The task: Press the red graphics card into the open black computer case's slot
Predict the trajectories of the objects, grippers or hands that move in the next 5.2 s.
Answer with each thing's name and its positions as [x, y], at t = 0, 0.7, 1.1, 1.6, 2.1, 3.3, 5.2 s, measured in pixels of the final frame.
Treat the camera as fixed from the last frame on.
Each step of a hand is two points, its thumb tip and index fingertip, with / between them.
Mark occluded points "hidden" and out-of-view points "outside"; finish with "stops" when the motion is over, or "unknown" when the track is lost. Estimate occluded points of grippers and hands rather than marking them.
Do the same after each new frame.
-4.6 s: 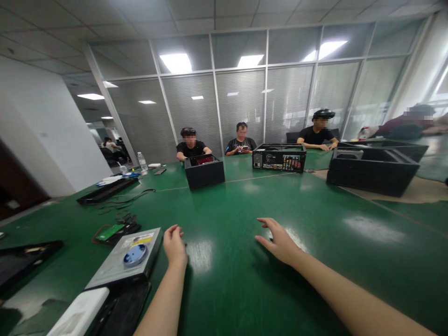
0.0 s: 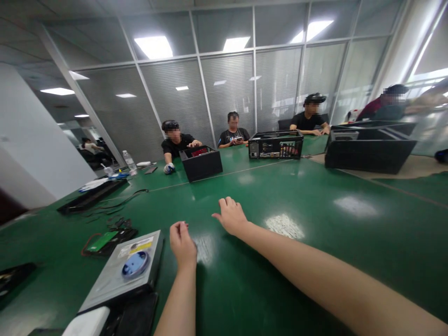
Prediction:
left hand: [181, 224]/[184, 224] [213, 227]/[210, 224] [216, 229]/[215, 226] [219, 229]/[219, 227] [220, 230]/[220, 228] [205, 226]/[200, 221] [200, 221]/[192, 215]
right hand: [213, 215]/[220, 206] [280, 227]/[274, 214] [279, 226]/[273, 217] [279, 224]/[273, 216] [279, 225]/[273, 217] [277, 226]/[272, 217] outside/[401, 222]

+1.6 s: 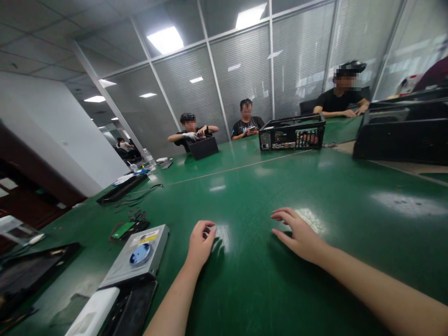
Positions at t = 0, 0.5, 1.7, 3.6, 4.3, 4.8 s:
red graphics card: [188, 152] [188, 152] [188, 152] [188, 152] [276, 207] [265, 193]
left hand: [215, 229]/[216, 226] [215, 230]/[216, 228] [202, 225]/[199, 220] [199, 219]/[192, 213] [209, 222]/[201, 214] [209, 222]/[201, 214]
right hand: [277, 229]/[271, 219] [277, 229]/[272, 220] [275, 230]/[271, 220] outside/[408, 271] [285, 202]/[267, 195] [272, 191]/[261, 180]

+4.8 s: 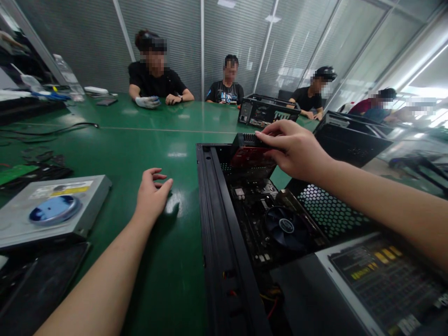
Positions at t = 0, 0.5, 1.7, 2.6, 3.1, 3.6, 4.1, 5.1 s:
open black computer case: [294, 247] [294, 247] [254, 207] [164, 86] stops
red graphics card: [252, 154] [250, 173] [234, 152] stops
left hand: [172, 181]/[161, 170] [172, 181]/[162, 170] [137, 174]/[130, 167] [138, 176]/[134, 169] [178, 238]/[184, 216] [60, 300]/[53, 292] [57, 304]/[54, 291] [57, 308]/[64, 287]
right hand: [264, 150]/[254, 137] [258, 166]/[246, 157] [271, 258]/[287, 277] [234, 214]/[226, 217] [265, 196]/[260, 193] [264, 206]/[258, 202] [262, 206]/[256, 206] [259, 209]/[253, 208]

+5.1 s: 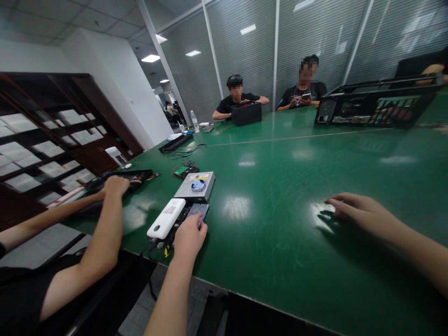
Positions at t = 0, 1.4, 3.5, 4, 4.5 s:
open black computer case: [246, 113] [256, 137] hidden [349, 244] [331, 211]
red graphics card: [303, 148] [303, 148] [303, 172] [306, 157] [306, 157]
left hand: [204, 222]/[204, 216] [245, 182]/[245, 182] unknown
right hand: [333, 203]/[326, 204] [251, 139]/[255, 129] [315, 172]/[301, 161] unknown

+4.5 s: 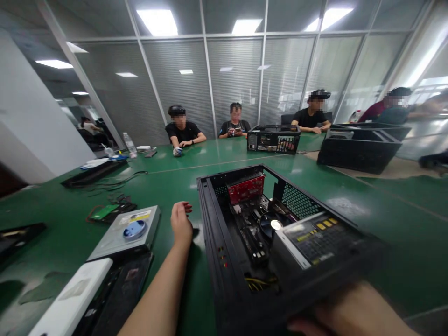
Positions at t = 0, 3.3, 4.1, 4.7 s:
open black computer case: [273, 243] [193, 135] [193, 135] [219, 178]
left hand: [181, 205]/[189, 205] [195, 209]/[195, 209] [179, 207]/[180, 207] [177, 206]/[179, 205]

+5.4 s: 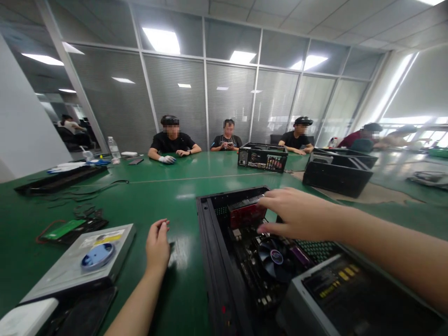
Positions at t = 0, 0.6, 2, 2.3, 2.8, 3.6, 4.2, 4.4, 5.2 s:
open black computer case: [283, 271] [283, 271] hidden [207, 181] [187, 152] stops
red graphics card: [248, 215] [245, 213] [193, 152] [193, 152] [193, 152] [193, 152] hidden hidden hidden
left hand: [165, 224]/[167, 221] [169, 223]/[172, 223] [167, 225]/[170, 226] [166, 226]/[168, 227] [167, 227]/[169, 228] [177, 226]/[175, 228] [178, 228]/[176, 227] [182, 229]/[180, 227] [147, 224]/[174, 215]
right hand: [260, 234]/[261, 218] [253, 204]/[245, 200] unknown

